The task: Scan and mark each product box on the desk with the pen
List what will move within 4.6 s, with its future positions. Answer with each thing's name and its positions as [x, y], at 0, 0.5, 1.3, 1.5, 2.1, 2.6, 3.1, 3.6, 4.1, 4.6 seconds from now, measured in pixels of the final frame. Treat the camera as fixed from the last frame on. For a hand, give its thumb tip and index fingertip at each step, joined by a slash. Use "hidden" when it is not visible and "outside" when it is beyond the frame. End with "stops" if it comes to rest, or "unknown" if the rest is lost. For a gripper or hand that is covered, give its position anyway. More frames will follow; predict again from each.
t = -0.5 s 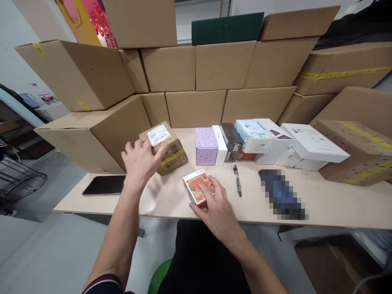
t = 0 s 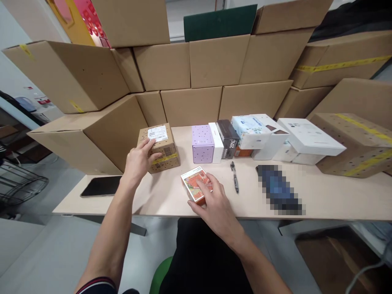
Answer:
small orange product box: [196, 185] [183, 171] [181, 145] stops
small printed brown carton with yellow tape: [158, 148] [133, 178] [152, 190] [185, 192] [200, 178] [201, 177] [204, 185] [202, 183] [198, 181] [200, 179]
black pen: [235, 177] [235, 177] [235, 177] [235, 177] [235, 177] [235, 177] [235, 177] [235, 177] [235, 177] [279, 159]
left hand: [158, 152]/[155, 140] [129, 197]/[124, 176] [126, 206]/[136, 191] [154, 188]/[153, 168] [178, 203]/[170, 182] [166, 195]/[174, 183] [166, 215]/[170, 192] [183, 212]/[170, 190] [202, 211]/[205, 202] [223, 199]/[216, 184]
right hand: [192, 200]/[196, 181] [180, 183]/[181, 168] [189, 163]/[179, 169] [224, 184]/[209, 182] [238, 196]/[230, 189] [237, 192]/[227, 184] unknown

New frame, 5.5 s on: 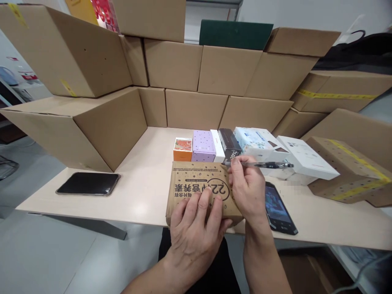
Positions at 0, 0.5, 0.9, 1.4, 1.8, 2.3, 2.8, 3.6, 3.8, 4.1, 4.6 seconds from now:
black handheld scanner: [279, 208] [279, 208] [279, 208] [279, 208] [279, 208] [271, 206] [273, 214] [236, 206] [233, 205] [234, 202] [234, 200]
black pen: [258, 164] [252, 162] [251, 162] [260, 177] [234, 180] [234, 187] stops
left hand: [227, 216]/[220, 197] [226, 216]/[221, 198] [227, 215]/[219, 198] [227, 214]/[220, 196] [226, 210]/[218, 192] [225, 209]/[218, 192] [221, 210]/[218, 192] [218, 207]/[212, 181] [211, 206]/[211, 177] stops
right hand: [235, 159]/[232, 165] [229, 158]/[228, 166] [229, 159]/[227, 166] [247, 177]/[245, 180] [232, 187]/[236, 188] [259, 210]/[280, 205] [264, 219]/[285, 208] [227, 214]/[256, 191] [224, 214]/[254, 192] stops

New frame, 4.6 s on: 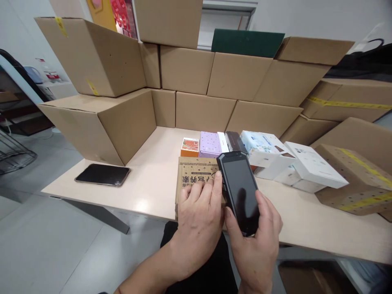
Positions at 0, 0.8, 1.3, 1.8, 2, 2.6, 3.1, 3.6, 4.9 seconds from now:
small orange product box: [190, 147] [190, 147] [190, 147] [190, 147] [190, 147] [190, 147] [190, 149] [198, 191] [203, 191]
small printed brown carton with yellow tape: [206, 185] [208, 187] [206, 186] [173, 180] [168, 167] [162, 142] stops
black handheld scanner: [239, 192] [281, 206] [281, 207] [281, 207] [281, 208] [284, 211] stops
left hand: [217, 201]/[219, 173] [227, 203]/[226, 185] [247, 209]/[242, 185] [193, 214]/[205, 195] [154, 189]/[172, 174] [157, 149]/[164, 139] [194, 162]/[197, 146] [191, 210]/[199, 202] [195, 205]/[187, 201]
right hand: [227, 208]/[257, 190] [270, 210]/[297, 205] [269, 210]/[288, 209] unknown

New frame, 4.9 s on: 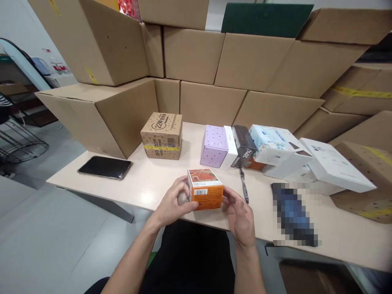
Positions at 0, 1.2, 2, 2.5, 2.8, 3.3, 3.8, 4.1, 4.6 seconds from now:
small orange product box: [205, 189] [207, 186] [208, 187] [207, 186] [206, 183] [209, 183] stops
black pen: [244, 185] [244, 185] [244, 185] [244, 185] [243, 179] [249, 178] [248, 174] [244, 174] [242, 174]
left hand: [197, 203]/[188, 198] [195, 189]/[190, 198] [203, 213]/[197, 198] [197, 197]/[190, 174] [200, 196]/[192, 172] [201, 192]/[202, 179] [204, 190]/[207, 180] stops
right hand: [236, 199]/[222, 187] [221, 196]/[219, 185] [227, 200]/[223, 182] [227, 201]/[223, 184] [240, 183]/[237, 181] [246, 177]/[248, 185] [227, 169]/[223, 173] [224, 170]/[221, 177] [223, 170]/[220, 178]

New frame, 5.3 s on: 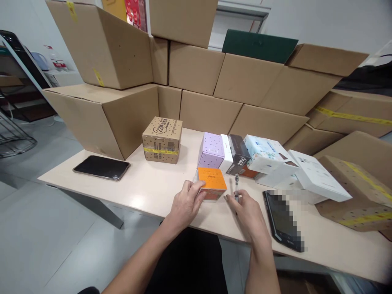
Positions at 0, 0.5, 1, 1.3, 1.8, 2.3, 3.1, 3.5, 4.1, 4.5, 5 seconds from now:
small orange product box: [211, 184] [212, 184] [211, 184] [212, 184] [203, 182] [203, 182] [202, 180] [202, 180] [203, 179] [211, 184] [210, 184]
black handheld scanner: [284, 220] [284, 220] [275, 215] [254, 211] [220, 199] [220, 199] [220, 197] [220, 197] [221, 196] [258, 209] [278, 213]
left hand: [202, 193]/[204, 183] [202, 194]/[204, 183] [201, 195]/[203, 183] [200, 196]/[203, 183] [200, 198]/[205, 182] [200, 199]/[206, 181] [202, 200]/[206, 182] [202, 200]/[206, 181] [203, 200]/[206, 181] [203, 198]/[199, 173] [205, 198]/[197, 167]
right hand: [229, 195]/[233, 197] [256, 202]/[276, 200] [266, 216]/[289, 216] [244, 218]/[272, 208] [211, 208]/[237, 193] [210, 208]/[236, 194] [210, 208]/[234, 194] [209, 207]/[234, 193] [210, 207]/[234, 192] [244, 215]/[274, 205] [268, 216]/[293, 215]

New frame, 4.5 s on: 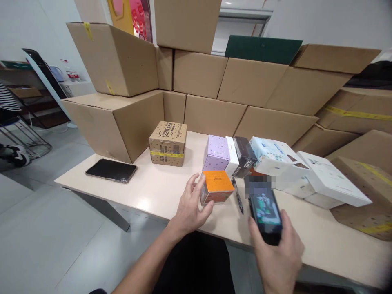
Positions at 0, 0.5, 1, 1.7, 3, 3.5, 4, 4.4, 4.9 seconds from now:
small orange product box: [217, 186] [216, 186] [182, 174] [166, 165] stops
black handheld scanner: [265, 212] [288, 217] [287, 215] [286, 216] [292, 222] stops
purple patterned box: [217, 154] [217, 154] [217, 154] [219, 151] [212, 187] [215, 187] [211, 187] [213, 187] [216, 188]
left hand: [209, 200]/[204, 175] [211, 201]/[202, 169] [180, 184]/[184, 166] [236, 165]/[229, 149] [197, 205]/[183, 174] [195, 207]/[189, 177] [191, 190]/[188, 173] [193, 196]/[190, 174] [195, 202]/[191, 176]
right hand: [251, 218]/[283, 208] [277, 220]/[304, 220] [277, 219]/[296, 218] [279, 219]/[294, 218] [237, 195]/[236, 185] [244, 203]/[233, 198] [232, 201]/[227, 199] [233, 203]/[230, 198] [232, 206]/[235, 196]

